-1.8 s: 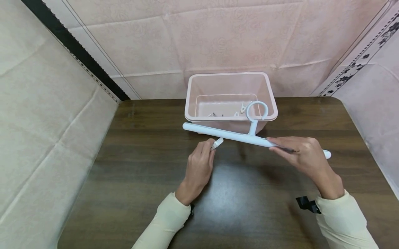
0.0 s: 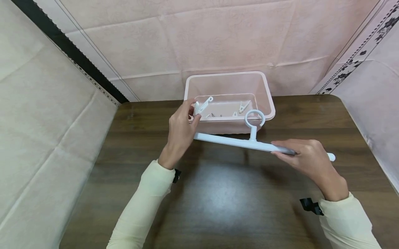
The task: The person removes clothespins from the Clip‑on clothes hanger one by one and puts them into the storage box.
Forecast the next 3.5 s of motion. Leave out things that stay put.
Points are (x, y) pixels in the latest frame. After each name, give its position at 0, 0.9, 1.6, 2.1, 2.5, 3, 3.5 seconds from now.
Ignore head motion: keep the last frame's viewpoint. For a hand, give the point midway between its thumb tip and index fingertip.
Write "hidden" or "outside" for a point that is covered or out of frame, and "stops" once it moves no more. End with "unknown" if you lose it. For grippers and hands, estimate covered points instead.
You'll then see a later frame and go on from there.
light blue clothes hanger: (252, 144) (253, 148) (250, 149) (244, 157) (237, 164) (230, 172) (228, 182)
left hand: (197, 108) (199, 103) (204, 107) (206, 115) (208, 123) (217, 145) (218, 150)
right hand: (271, 149) (273, 152) (271, 153) (266, 159) (257, 166) (249, 174) (247, 183)

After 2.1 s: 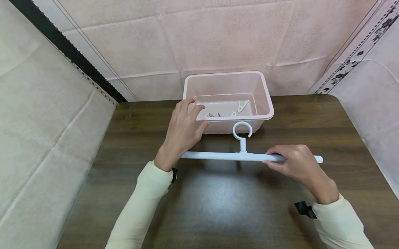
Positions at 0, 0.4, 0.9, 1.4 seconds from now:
light blue clothes hanger: (243, 156) (236, 163) (229, 172) (227, 182)
left hand: (205, 115) (207, 123) (216, 145) (216, 150)
right hand: (265, 159) (256, 165) (247, 173) (245, 183)

